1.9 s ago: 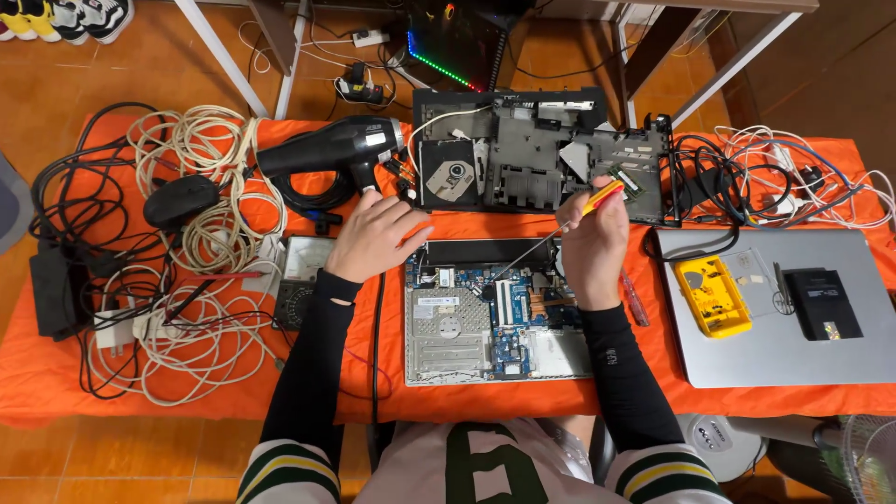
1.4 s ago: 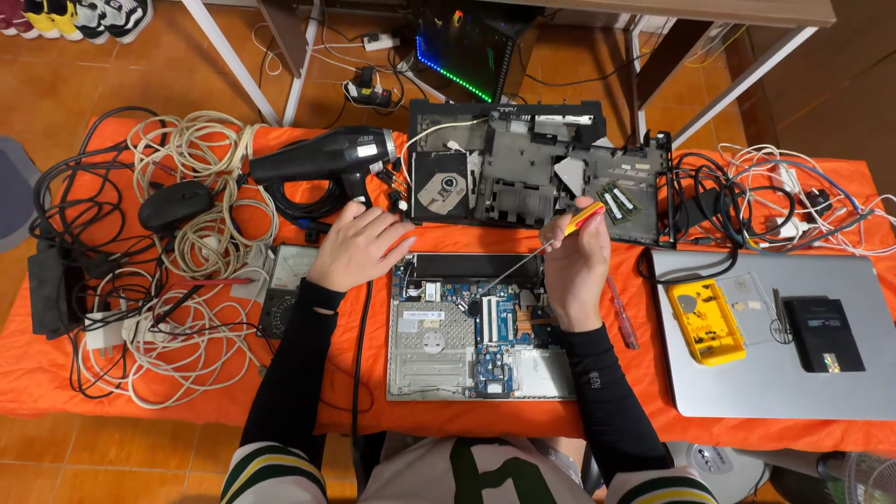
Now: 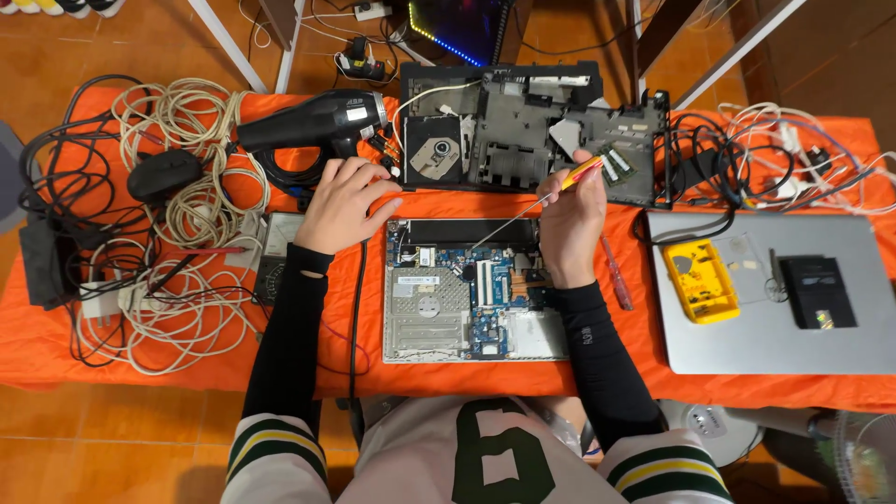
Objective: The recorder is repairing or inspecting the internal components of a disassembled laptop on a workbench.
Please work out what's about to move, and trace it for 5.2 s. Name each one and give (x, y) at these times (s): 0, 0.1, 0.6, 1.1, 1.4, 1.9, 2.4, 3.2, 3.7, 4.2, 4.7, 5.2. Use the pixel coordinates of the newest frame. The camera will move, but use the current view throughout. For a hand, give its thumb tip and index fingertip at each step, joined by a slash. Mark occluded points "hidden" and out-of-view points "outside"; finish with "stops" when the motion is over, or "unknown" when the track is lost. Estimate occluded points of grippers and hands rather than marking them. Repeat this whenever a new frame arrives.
yellow and red screwdriver: (545, 197) (547, 194) (544, 194) (545, 194) (545, 192) (542, 193) (544, 202) (521, 208) (496, 217) (485, 223) stops
left hand: (397, 204)/(393, 190) (398, 205)/(392, 190) (399, 206)/(393, 192) (395, 200)/(391, 191) (403, 208)/(395, 201) (413, 228)/(404, 209) (413, 237)/(403, 220) (409, 260)/(402, 231) stops
right hand: (597, 171)/(576, 156) (601, 166)/(579, 152) (599, 166)/(577, 153) (600, 165)/(579, 153) (600, 163)/(577, 150) (602, 164)/(578, 156) (601, 170)/(580, 164) (570, 184)/(556, 185) (528, 191)/(520, 198) (508, 198)/(505, 205) stops

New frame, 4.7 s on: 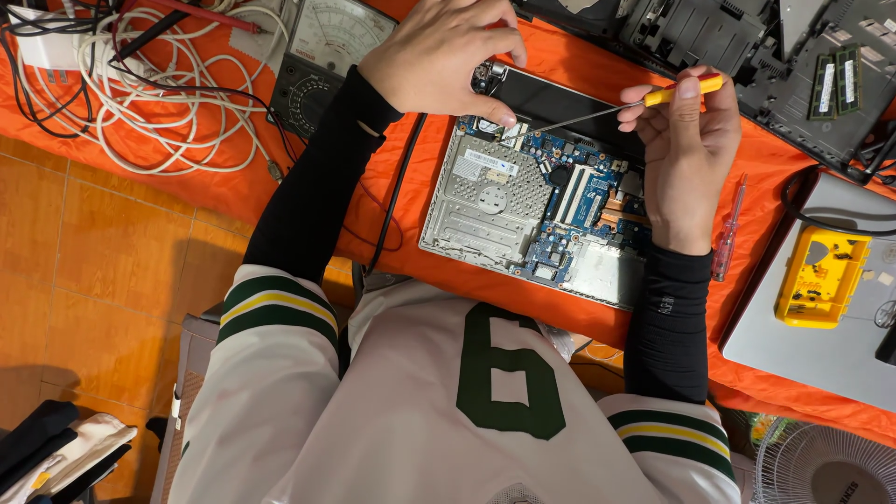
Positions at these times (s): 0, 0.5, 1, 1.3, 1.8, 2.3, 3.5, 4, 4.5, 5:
yellow and red screwdriver: (634, 105) (633, 104) (633, 103) (633, 102) (635, 102) (636, 103) (629, 103) (630, 103) (613, 141) (598, 143)
right hand: (693, 82)/(677, 90) (690, 79)/(676, 89) (693, 80)/(678, 88) (694, 79)/(681, 87) (695, 86)/(682, 89) (697, 90)/(682, 89) (689, 87)/(674, 88) (690, 90)/(676, 90) (665, 146)/(677, 136) (637, 151)/(652, 142)

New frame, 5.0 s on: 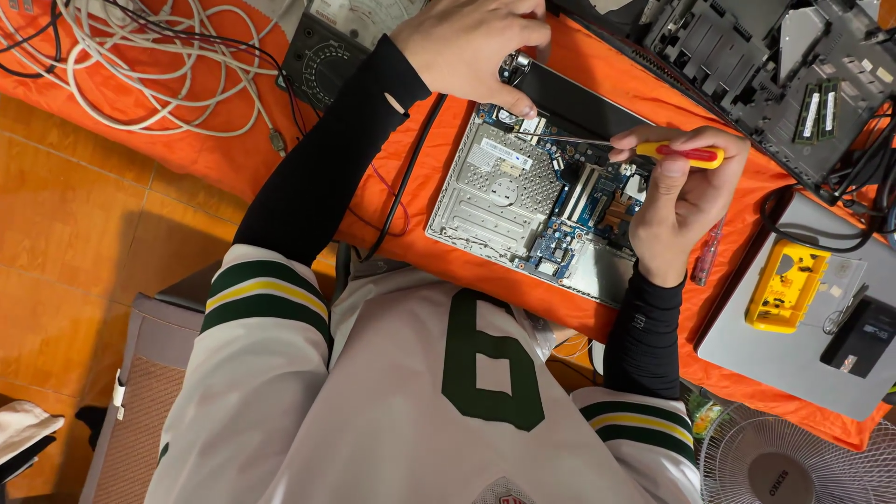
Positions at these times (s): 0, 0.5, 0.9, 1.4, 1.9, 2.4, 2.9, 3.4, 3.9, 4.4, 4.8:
yellow and red screwdriver: (630, 146) (641, 145) (641, 146) (639, 146) (637, 146) (635, 147) (630, 144) (606, 107) (619, 106) hidden hidden
left hand: (524, 115)/(524, 55) (524, 114)/(525, 57) (526, 114)/(526, 58) (524, 113)/(525, 58) (524, 113)/(525, 56) (524, 113)/(525, 56) (527, 110)/(525, 53) (527, 111)/(533, 49) (531, 104)/(547, 32) (519, 99)/(533, 39) (517, 102)/(531, 39)
right hand: (671, 156)/(680, 150) (688, 156)/(698, 151) (687, 157)/(696, 153) (684, 155)/(694, 150) (685, 156)/(693, 151) (680, 158)/(690, 153) (656, 151)/(682, 142) (612, 118)/(629, 64) (599, 124)/(622, 49) (618, 132)/(626, 67) (628, 123)/(647, 58)

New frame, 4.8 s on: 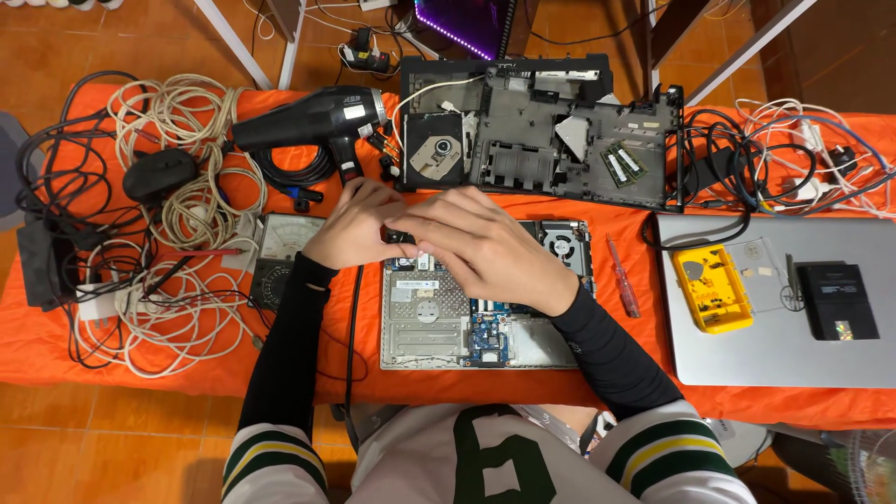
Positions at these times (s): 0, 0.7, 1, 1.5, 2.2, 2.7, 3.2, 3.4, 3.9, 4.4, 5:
right hand: (421, 252)/(397, 225) (445, 250)/(400, 217) (433, 253)/(397, 221) (423, 268)/(394, 239) (431, 263)/(396, 237) (430, 263)/(395, 233) (421, 266)/(394, 234) (413, 278)/(393, 246) (424, 270)/(392, 251) (418, 260)/(391, 242) (418, 262)/(391, 233)

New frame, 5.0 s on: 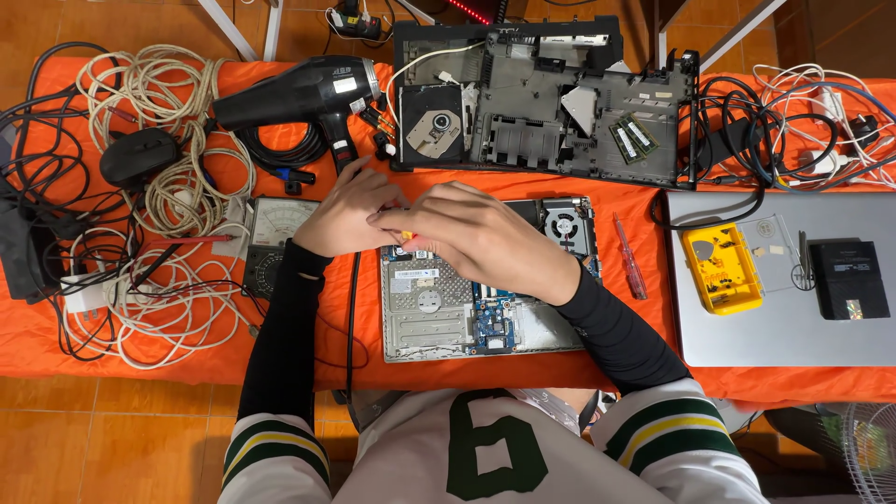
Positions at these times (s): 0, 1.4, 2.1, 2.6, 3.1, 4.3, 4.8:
yellow and red screwdriver: (409, 238) hidden hidden (882, 219) (665, 247) hidden hidden
left hand: (407, 240)/(398, 208) (408, 264)/(398, 240) (415, 259)/(403, 238) (439, 263)/(427, 208) (410, 278)/(391, 254) (421, 279)/(399, 252) (422, 281)/(399, 252)

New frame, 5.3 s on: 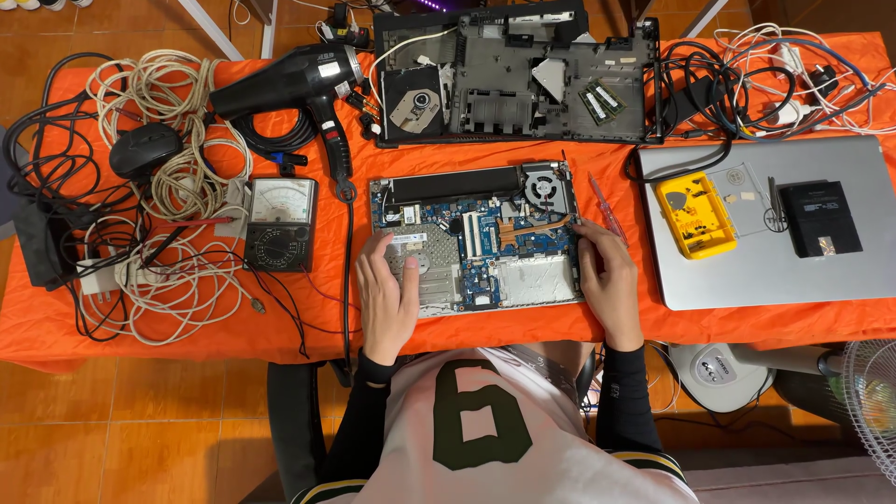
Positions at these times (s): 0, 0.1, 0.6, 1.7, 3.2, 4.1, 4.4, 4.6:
left hand: (412, 261)/(391, 237) (412, 260)/(391, 237) (413, 260)/(391, 236) (414, 261)/(393, 237) (415, 262)/(393, 238) (406, 271)/(383, 245) (426, 283)/(404, 259) (470, 299)/(444, 261)

